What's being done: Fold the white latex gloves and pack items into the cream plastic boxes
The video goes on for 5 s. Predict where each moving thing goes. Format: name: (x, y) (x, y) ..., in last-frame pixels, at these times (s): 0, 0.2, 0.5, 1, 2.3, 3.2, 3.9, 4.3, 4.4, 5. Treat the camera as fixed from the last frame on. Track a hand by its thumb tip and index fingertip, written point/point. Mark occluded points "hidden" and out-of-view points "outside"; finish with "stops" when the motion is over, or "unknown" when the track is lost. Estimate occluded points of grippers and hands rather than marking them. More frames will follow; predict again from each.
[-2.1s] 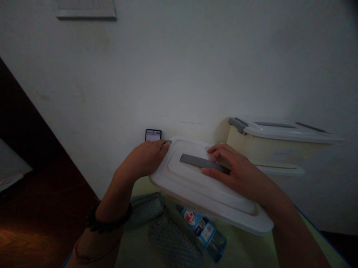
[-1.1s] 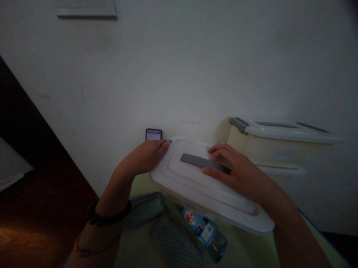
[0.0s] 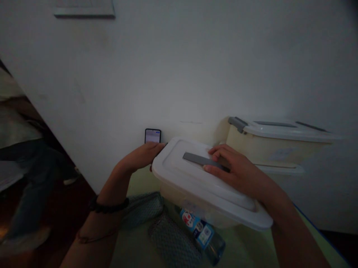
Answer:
white box lid with grey handle: (209, 179) (210, 178) (218, 167) hidden hidden (350, 173) (307, 227) (268, 223) (272, 223) (279, 225)
cream plastic box: (197, 203) (197, 202) (200, 196) (205, 210) (205, 210) (202, 187) (182, 164) (183, 165) (184, 166) (191, 170)
right hand: (206, 167)/(214, 166) (207, 166)/(215, 165) (218, 159)/(225, 160) (226, 159)/(235, 149) (245, 149)/(246, 156) (269, 140)/(287, 165) (273, 191)/(275, 197) (247, 199)/(247, 191) (248, 197)/(248, 190) (229, 145)/(223, 156)

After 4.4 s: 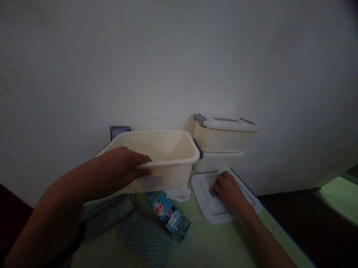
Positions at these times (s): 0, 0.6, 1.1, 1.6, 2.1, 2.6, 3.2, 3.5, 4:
cream plastic box: (151, 162) (158, 164) (167, 165) (159, 175) (160, 176) (166, 175) (162, 177) (166, 177) (167, 177)
left hand: (152, 172)/(147, 180) (161, 179)/(156, 187) (156, 161)/(153, 161) (160, 168)/(157, 165) (162, 173)/(157, 167) (138, 150)/(139, 154) (133, 143)/(132, 143) (139, 146)/(144, 144) (141, 147)/(146, 147)
right hand: (210, 181)/(210, 176) (191, 139)/(187, 149) (192, 128)/(187, 121) (167, 172)/(176, 157) (177, 172)/(183, 170) (189, 162)/(190, 159) (188, 165)/(189, 161) stops

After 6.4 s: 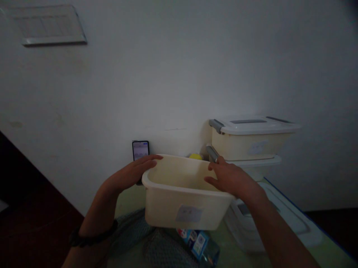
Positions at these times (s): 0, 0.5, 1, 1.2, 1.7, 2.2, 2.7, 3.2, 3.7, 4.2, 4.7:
cream plastic box: (189, 191) (188, 192) (188, 191) (188, 191) (188, 192) (188, 192) (189, 191) (189, 190) (189, 185) (195, 176) (191, 167)
left hand: (158, 161)/(164, 160) (158, 161)/(163, 160) (158, 161)/(164, 160) (158, 162)/(164, 161) (159, 161)/(164, 160) (158, 161)/(165, 161) (158, 160)/(165, 160) (158, 160)/(164, 161) (156, 159)/(163, 159) (159, 158)/(162, 149) (144, 149)/(137, 138)
right hand: (207, 178)/(210, 171) (207, 177)/(210, 172) (207, 178)/(210, 172) (207, 178)/(209, 172) (206, 178)/(209, 172) (207, 179)/(208, 173) (207, 178)/(208, 173) (206, 176)/(208, 172) (210, 175)/(209, 168) (224, 157)/(221, 157) (226, 145)/(224, 148)

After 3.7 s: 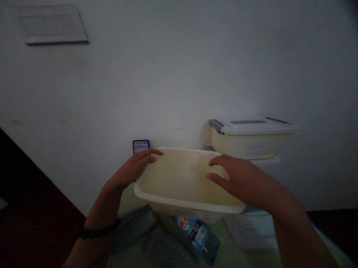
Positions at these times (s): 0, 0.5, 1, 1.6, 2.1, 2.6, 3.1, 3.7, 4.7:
cream plastic box: (189, 184) (195, 174) (191, 165) (263, 194) (271, 206) (280, 209) stops
blue cleaner bottle: (198, 236) (198, 236) (198, 236) (198, 236) (198, 236) (198, 236) (198, 236) (191, 226) (185, 225)
left hand: (157, 157)/(163, 158) (160, 157)/(162, 148) (145, 148)/(138, 137) (183, 170)/(184, 153) (218, 200)/(218, 178) (202, 188)/(206, 182) (158, 203)/(163, 200) (175, 225)/(178, 204) (172, 205)/(172, 193)
right hand: (209, 174)/(208, 167) (224, 156)/(221, 156) (226, 144)/(224, 147) (280, 159)/(278, 165) (286, 182)/(286, 186) (250, 185)/(246, 185) (181, 239)/(174, 231) (193, 236)/(184, 208) (184, 250)/(183, 208)

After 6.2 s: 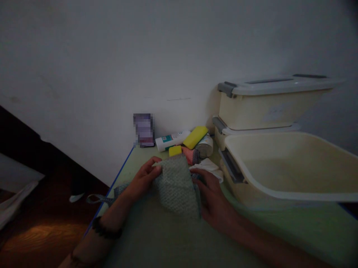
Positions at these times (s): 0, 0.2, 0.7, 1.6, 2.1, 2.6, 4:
grey-green textured cloth: (179, 186) (176, 179) (181, 184) (188, 197) (187, 169) (172, 178) (187, 195)
left hand: (164, 169)/(163, 170) (165, 161)/(164, 163) (171, 168)/(173, 163) (189, 201)/(190, 207) (160, 159)/(160, 156) (156, 157)/(154, 155) (150, 153)/(151, 142)
right hand: (194, 194)/(186, 180) (192, 198)/(184, 180) (193, 195)/(188, 183) (189, 209)/(186, 199) (212, 185)/(204, 188) (195, 195)/(186, 189) unknown

